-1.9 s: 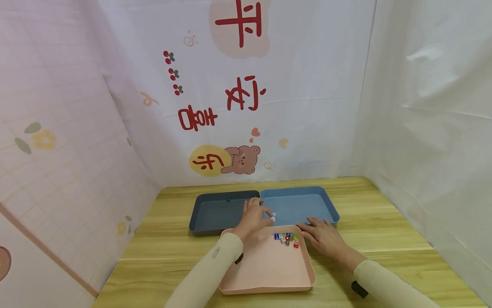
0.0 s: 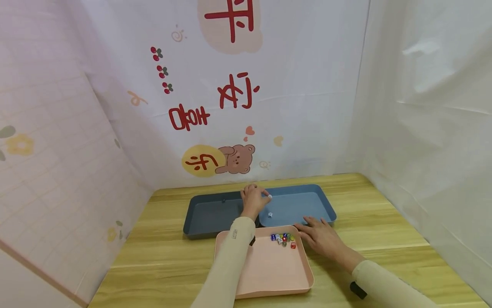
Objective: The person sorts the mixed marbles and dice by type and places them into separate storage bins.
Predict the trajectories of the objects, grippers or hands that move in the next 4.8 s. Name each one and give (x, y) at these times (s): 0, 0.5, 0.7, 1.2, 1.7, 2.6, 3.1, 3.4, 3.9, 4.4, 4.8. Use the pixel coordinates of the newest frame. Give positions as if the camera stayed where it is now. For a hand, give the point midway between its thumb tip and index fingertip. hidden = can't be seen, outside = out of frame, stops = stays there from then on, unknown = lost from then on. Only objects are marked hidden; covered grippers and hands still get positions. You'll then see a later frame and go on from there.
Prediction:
left hand: (271, 198) (269, 197) (267, 197) (263, 197) (265, 202) (272, 223) (272, 234) (273, 238) stops

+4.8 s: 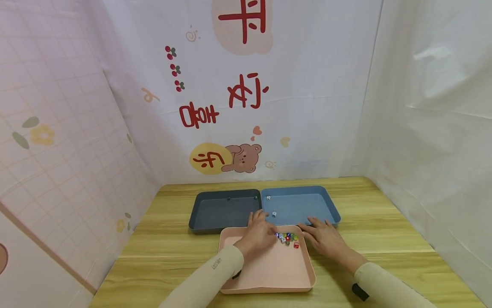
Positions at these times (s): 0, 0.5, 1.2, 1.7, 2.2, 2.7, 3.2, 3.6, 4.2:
blue die: (276, 234) (277, 224) (280, 207) (278, 200) (279, 200) (276, 208) stops
left hand: (277, 237) (278, 227) (281, 211) (279, 203) (280, 202) (277, 200) (277, 201) (282, 208) (290, 240)

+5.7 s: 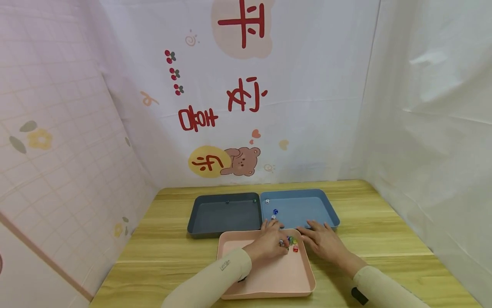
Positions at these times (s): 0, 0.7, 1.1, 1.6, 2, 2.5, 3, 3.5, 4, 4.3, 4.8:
green glass marble: hidden (283, 231) (271, 216) (249, 202) (232, 201) (220, 204) (214, 204) (208, 204) (201, 204) stops
left hand: (289, 252) (285, 235) (271, 217) (248, 203) (232, 202) (220, 207) (222, 203) (234, 197) (250, 198) (259, 200) (275, 209)

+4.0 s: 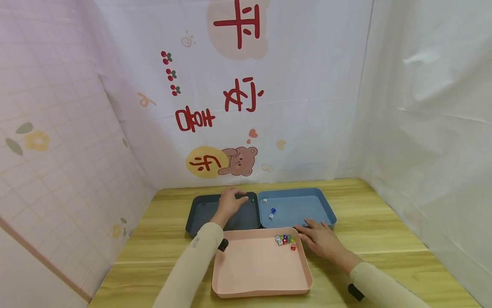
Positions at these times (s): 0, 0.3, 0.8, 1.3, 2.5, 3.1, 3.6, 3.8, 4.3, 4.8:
red die: (293, 247) (293, 247) (293, 247) (293, 247) (293, 247) (293, 247) (293, 247) (294, 247) (292, 237) (284, 217)
left hand: (247, 197) (256, 199) (272, 208) (284, 220) (295, 241) (294, 247) (294, 250) (295, 250) (294, 240) (286, 220)

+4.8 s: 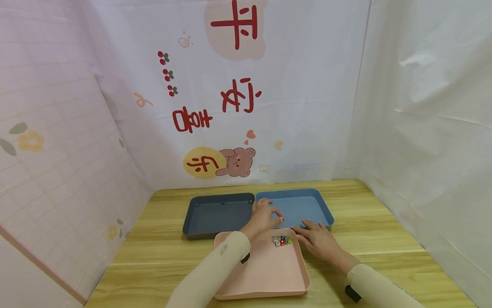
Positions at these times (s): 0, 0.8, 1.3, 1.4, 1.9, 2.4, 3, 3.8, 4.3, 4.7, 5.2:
red die: (281, 218) (267, 201) (261, 211) stops
left hand: (283, 221) (267, 202) (265, 204) (264, 203) (263, 204) (266, 207) (273, 217) (282, 233) (280, 245) (279, 247) (280, 249)

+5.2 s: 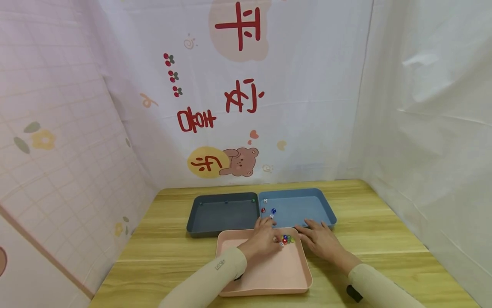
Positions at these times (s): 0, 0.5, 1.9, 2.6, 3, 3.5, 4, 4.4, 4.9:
white die: (278, 240) (278, 239) (279, 210) (278, 199) (280, 202) (277, 210) stops
left hand: (282, 248) (282, 246) (280, 212) (279, 202) (281, 205) (277, 204) (276, 204) (280, 207) (284, 216)

